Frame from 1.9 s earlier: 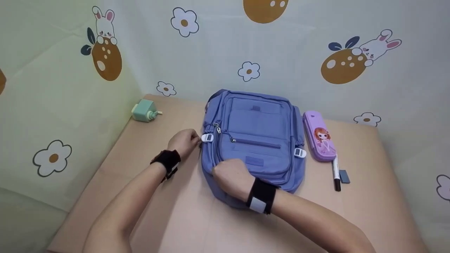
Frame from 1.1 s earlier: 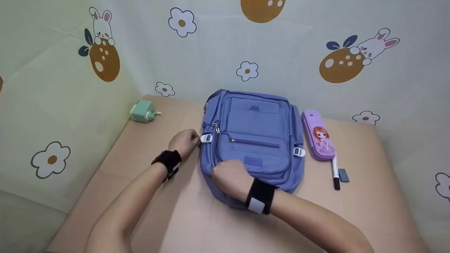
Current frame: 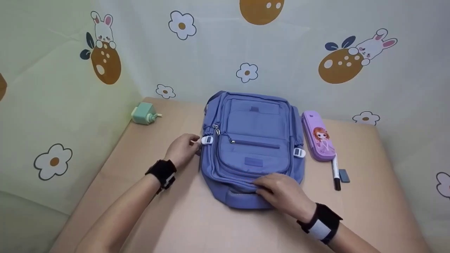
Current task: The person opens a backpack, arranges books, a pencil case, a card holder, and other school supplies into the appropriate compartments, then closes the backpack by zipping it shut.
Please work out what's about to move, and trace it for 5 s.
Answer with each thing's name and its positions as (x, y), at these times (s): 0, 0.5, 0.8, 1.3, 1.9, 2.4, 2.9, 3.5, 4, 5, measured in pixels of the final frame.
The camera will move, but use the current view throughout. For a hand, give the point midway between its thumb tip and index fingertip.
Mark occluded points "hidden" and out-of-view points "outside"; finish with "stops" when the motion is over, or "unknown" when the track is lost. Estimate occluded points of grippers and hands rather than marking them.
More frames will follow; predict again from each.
left hand: (197, 143) (210, 131) (214, 125) (215, 125) (210, 129) (209, 130) (207, 135) (209, 140) (209, 141) (206, 150)
right hand: (252, 189) (259, 188) (254, 176) (242, 157) (223, 144) (214, 155) (216, 155) (224, 162) (241, 174) (241, 172)

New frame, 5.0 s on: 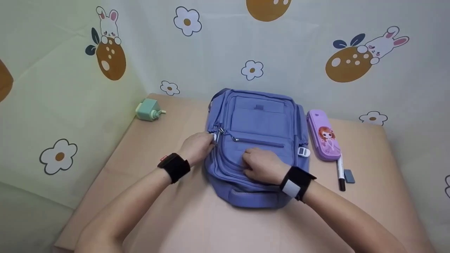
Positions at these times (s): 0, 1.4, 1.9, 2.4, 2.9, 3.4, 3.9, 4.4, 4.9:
left hand: (209, 147) (209, 155) (210, 166) (210, 165) (210, 167) (229, 177) (234, 179) (235, 179) (249, 181)
right hand: (245, 171) (253, 176) (253, 179) (272, 182) (276, 181) (276, 178) (285, 181) (286, 182) (287, 178)

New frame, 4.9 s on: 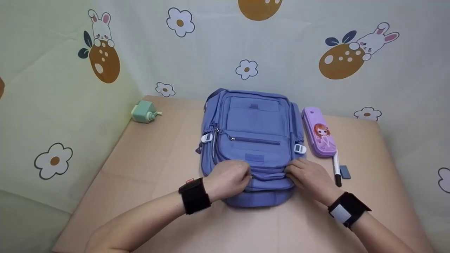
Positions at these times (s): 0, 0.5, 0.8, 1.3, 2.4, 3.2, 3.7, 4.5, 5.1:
left hand: (246, 179) (255, 184) (236, 169) (226, 177) (223, 174) (224, 175) (224, 175) (223, 175) (256, 183)
right hand: (284, 176) (284, 175) (284, 176) (283, 175) (249, 180) (251, 186) (263, 186) (284, 185) (283, 186)

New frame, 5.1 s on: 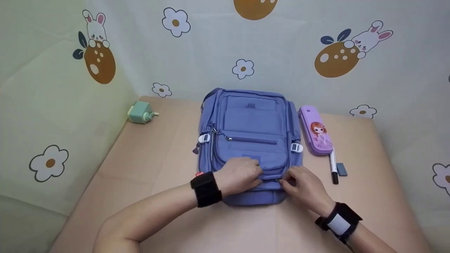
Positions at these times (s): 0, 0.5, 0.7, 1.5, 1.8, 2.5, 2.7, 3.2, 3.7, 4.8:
left hand: (254, 181) (258, 178) (257, 178) (258, 179) (258, 180) (256, 181) (256, 182) (255, 181) (256, 181) (270, 180)
right hand: (281, 184) (281, 183) (285, 181) (290, 170) (291, 169) (291, 159) (290, 157) (292, 161) (291, 154) (293, 160)

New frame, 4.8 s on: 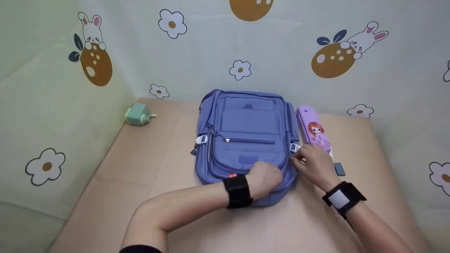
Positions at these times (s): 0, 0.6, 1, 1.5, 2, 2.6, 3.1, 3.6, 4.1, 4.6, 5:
purple cartoon pencil case: (314, 129) (314, 129) (314, 129) (314, 129) (314, 129) (314, 129) (314, 129) (314, 129) (314, 129) (314, 129) (301, 125)
left hand: (268, 181) (266, 182) (265, 182) (266, 175) (270, 155) (232, 121) (214, 126) (220, 122) stops
right hand: (291, 160) (291, 140) (289, 134) (290, 144) (276, 139) (277, 135) (276, 127) (277, 119) (284, 123) (312, 126) (309, 132)

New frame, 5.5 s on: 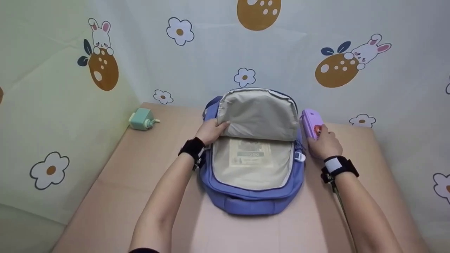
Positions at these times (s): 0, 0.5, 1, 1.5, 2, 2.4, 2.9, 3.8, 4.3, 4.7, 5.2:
purple cartoon pencil case: (314, 131) (328, 106) (261, 155) (266, 151) (271, 145) (270, 145) (274, 150) stops
left hand: (222, 128) (222, 127) (224, 123) (225, 123) (226, 123) (223, 125) (223, 124) (224, 125) (224, 125) (212, 125) (155, 116)
right hand: (315, 133) (327, 116) (265, 161) (266, 155) (268, 145) (265, 147) (299, 135) (284, 131) stops

